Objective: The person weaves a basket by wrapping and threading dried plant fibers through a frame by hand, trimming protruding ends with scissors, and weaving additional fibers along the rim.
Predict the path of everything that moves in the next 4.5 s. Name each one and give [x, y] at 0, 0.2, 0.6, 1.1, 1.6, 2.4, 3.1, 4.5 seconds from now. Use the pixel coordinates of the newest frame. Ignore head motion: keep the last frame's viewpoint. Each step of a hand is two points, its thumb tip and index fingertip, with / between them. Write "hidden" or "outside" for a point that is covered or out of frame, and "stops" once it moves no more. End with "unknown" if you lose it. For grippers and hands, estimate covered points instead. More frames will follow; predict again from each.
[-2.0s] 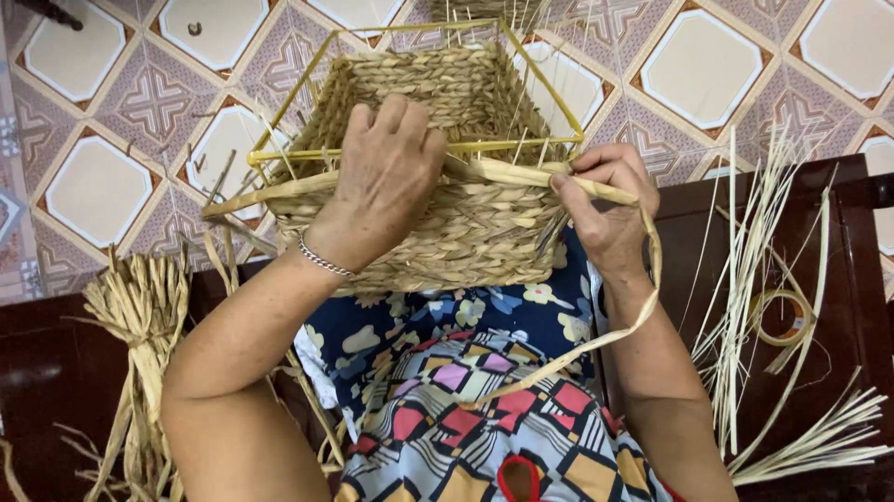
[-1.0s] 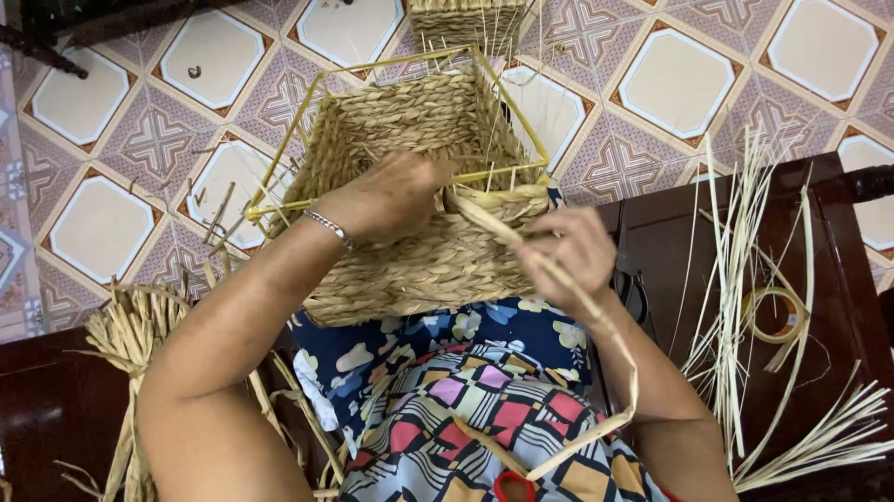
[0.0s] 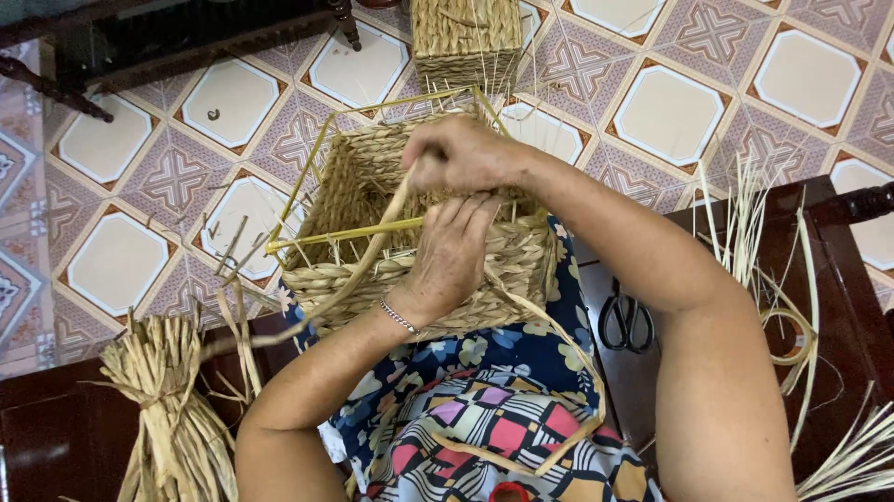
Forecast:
long dried fiber strand: [584, 360] [587, 356] [603, 357] [602, 350] [608, 363] [608, 363] [608, 363] [620, 344]
dried fiber strand with brown tip: [380, 244] [443, 113] [486, 79] [517, 100] [502, 110] [509, 174] [609, 248] [572, 236]
left hand: [476, 232]/[493, 194] [479, 213]/[491, 183] [488, 197]/[498, 194] [486, 196]/[500, 186] [502, 169]/[499, 173] [478, 204]/[489, 196] [473, 204]/[484, 186] [485, 204]/[490, 201]
right hand: [416, 182]/[408, 174] [502, 77]/[494, 55] [557, 64]/[558, 22] [503, 218]/[498, 198] [501, 216]/[528, 220] [501, 250]/[512, 245] [596, 317]/[620, 321] [537, 254]/[546, 253]

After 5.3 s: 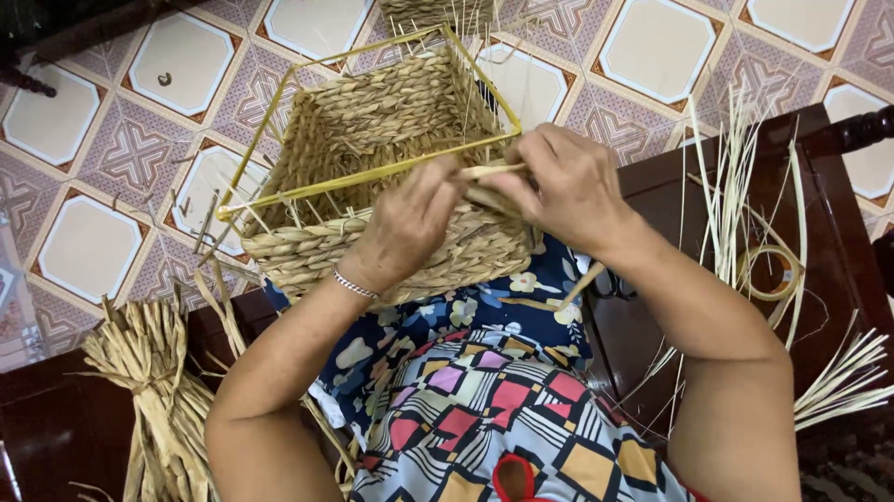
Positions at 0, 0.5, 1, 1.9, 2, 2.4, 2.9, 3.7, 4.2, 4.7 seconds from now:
long dried fiber strand: [587, 276] [597, 252] [574, 175] [559, 158] [558, 158] [552, 174] [564, 162] [521, 216] [515, 206] [515, 193]
dried fiber strand with brown tip: [510, 169] [506, 181] [508, 214] [548, 212] [545, 212] [535, 201] [606, 174] [461, 207] [447, 198] [459, 197]
left hand: [461, 189]/[455, 185] [460, 160]/[461, 150] [460, 183]/[473, 161] [478, 197]/[477, 186] [474, 194]/[472, 190] [470, 147]/[481, 141] [472, 156]/[466, 163] [496, 156]/[497, 157] [494, 155]/[489, 136] [511, 210]/[520, 172]
right hand: [486, 180]/[520, 162] [530, 175]/[542, 191] [518, 226]/[531, 213] [508, 168]/[543, 156] [509, 162]/[548, 157] [520, 166]/[546, 168] [641, 163]/[650, 164] [542, 181]/[529, 169] [515, 164]/[506, 161] [511, 130]/[506, 139]

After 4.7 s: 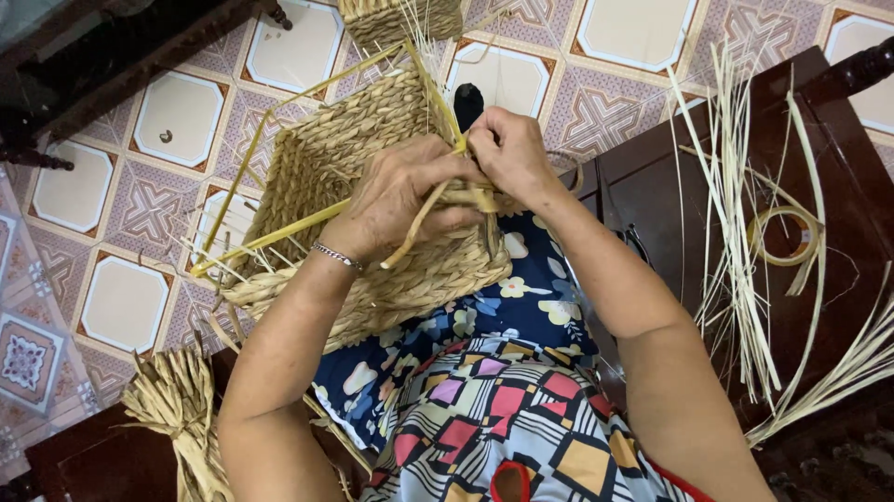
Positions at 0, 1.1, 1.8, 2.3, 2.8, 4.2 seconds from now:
woven basket with yellow wire frame: [360, 206] [364, 218] [360, 209] [368, 208] [343, 215] [385, 186]
long dried fiber strand: [468, 199] [499, 180] [538, 178] [529, 152] [491, 169] [344, 293]
dried fiber strand with brown tip: [430, 206] [512, 110] [546, 138] [544, 138] [483, 152] [355, 169]
left hand: [474, 214]/[475, 177] [447, 186]/[447, 150] [444, 169]/[464, 112] [450, 173]/[465, 118] [428, 152]/[437, 133] [225, 256]/[209, 245]
right hand: [478, 129]/[475, 139] [538, 58]/[531, 56] [650, 105]/[647, 98] [498, 149]/[510, 139] [487, 145]/[491, 157] [533, 111]/[552, 99]

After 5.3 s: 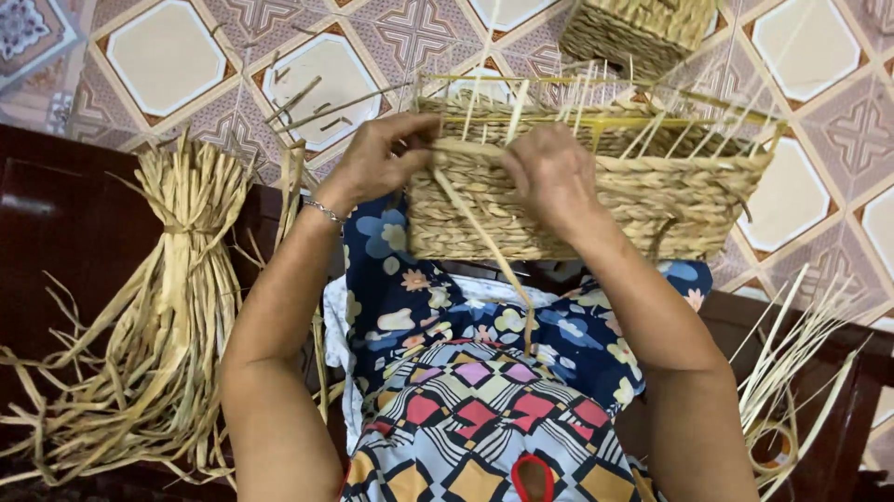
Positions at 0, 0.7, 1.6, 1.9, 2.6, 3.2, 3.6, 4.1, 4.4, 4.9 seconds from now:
woven basket with yellow wire frame: [587, 174] [583, 173] [586, 169] [582, 170] [587, 174] [584, 175] [567, 174] [557, 171] [576, 171] [576, 171]
long dried fiber strand: [486, 244] [501, 236] [534, 169] [621, 134] [609, 172] hidden hidden hidden [614, 192] [614, 192]
dried fiber strand with brown tip: [489, 151] [473, 144] [483, 162] [501, 210] [506, 205] [532, 211] [503, 182] stops
thick dried fiber strand: [289, 209] [289, 209] [289, 209] [289, 209] [289, 209] [289, 209] [276, 270] [259, 212] [272, 188] [780, 163]
left hand: [429, 151]/[441, 120] [431, 144]/[430, 134] [446, 140]/[455, 136] [470, 191]/[457, 172] [460, 144]/[450, 139] [475, 130]/[480, 95] [311, 213]/[310, 208] [242, 185]/[246, 190] [266, 161]/[285, 164] [409, 195]/[418, 206]
right hand: [499, 165]/[510, 162] [482, 129]/[493, 131] [508, 160]/[512, 161] [501, 116]/[509, 119] [481, 151]/[507, 149] [507, 159]/[520, 165] [491, 156]/[509, 164] [461, 169]/[457, 165] [415, 237]/[397, 196] [855, 171]/[891, 112]

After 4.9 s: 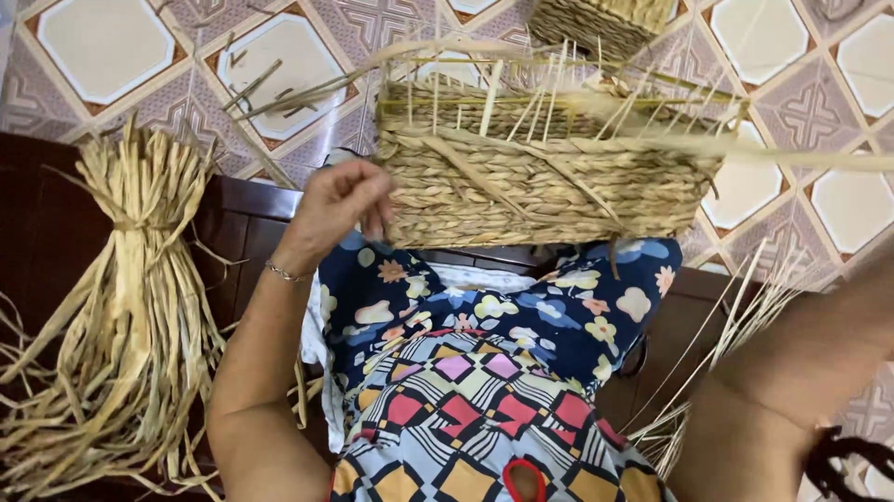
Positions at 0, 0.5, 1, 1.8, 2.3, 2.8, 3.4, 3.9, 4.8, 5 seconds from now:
woven basket with yellow wire frame: [552, 160] [568, 158] [569, 141] [564, 148] [563, 149] stops
dried fiber strand with brown tip: [478, 179] [478, 179] [466, 149] hidden hidden hidden hidden hidden hidden hidden
thick dried fiber strand: [754, 153] [743, 99] [627, 124] [627, 132] [586, 186] [562, 175] [566, 174] [682, 132] [625, 164] [630, 166]
left hand: [385, 184]/[394, 196] [450, 113]/[447, 89] [441, 121]/[433, 121] [436, 115]/[429, 133] [477, 130]/[458, 136] [457, 130]/[456, 124] [461, 113]/[471, 93] [485, 150]/[487, 135] [485, 111]/[481, 107] [489, 104]/[488, 75]
right hand: [816, 161]/[849, 107] [704, 100]/[704, 84] [466, 114]/[476, 109] [508, 152]/[520, 140] [524, 77]/[531, 80] [488, 106]/[526, 103] [514, 165]/[537, 144] [517, 106]/[542, 107] [513, 125]/[541, 125] [531, 124]/[552, 128]

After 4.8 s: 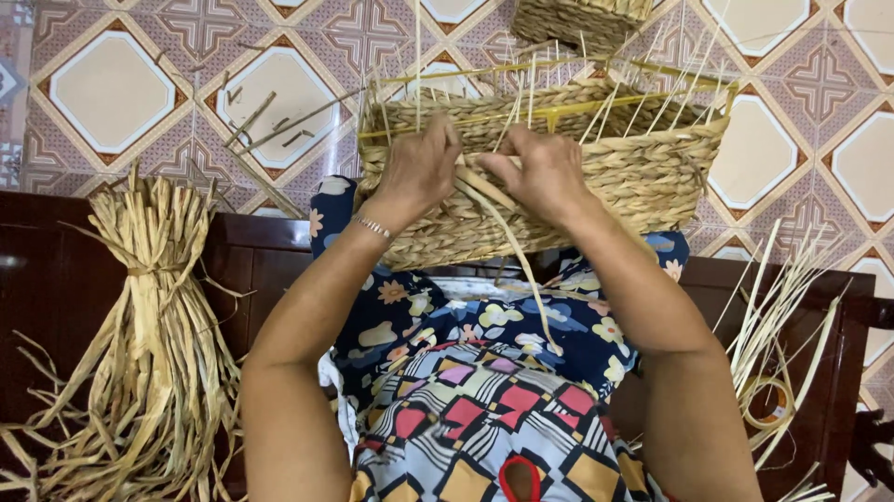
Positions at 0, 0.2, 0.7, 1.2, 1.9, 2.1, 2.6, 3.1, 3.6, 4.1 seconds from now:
thick dried fiber strand: [587, 188] [590, 191] [575, 222] [640, 212] [573, 240] [570, 245] [569, 219] [663, 145] [659, 152] [645, 188]
left hand: [454, 145]/[449, 143] [458, 137]/[452, 111] [483, 142]/[476, 143] [489, 202]/[504, 170] [486, 167]/[468, 167] [484, 152]/[465, 158] [483, 130]/[489, 104] [489, 183]/[508, 160] [504, 157]/[496, 138] [505, 130]/[501, 119]
right hand: [482, 155]/[511, 151] [499, 152]/[521, 153] [505, 207]/[511, 197] [500, 151]/[503, 142] [496, 151]/[525, 136] [499, 150]/[524, 140] [520, 201]/[548, 175] [526, 139]/[550, 138] [529, 138]/[551, 137] [542, 155]/[562, 158]

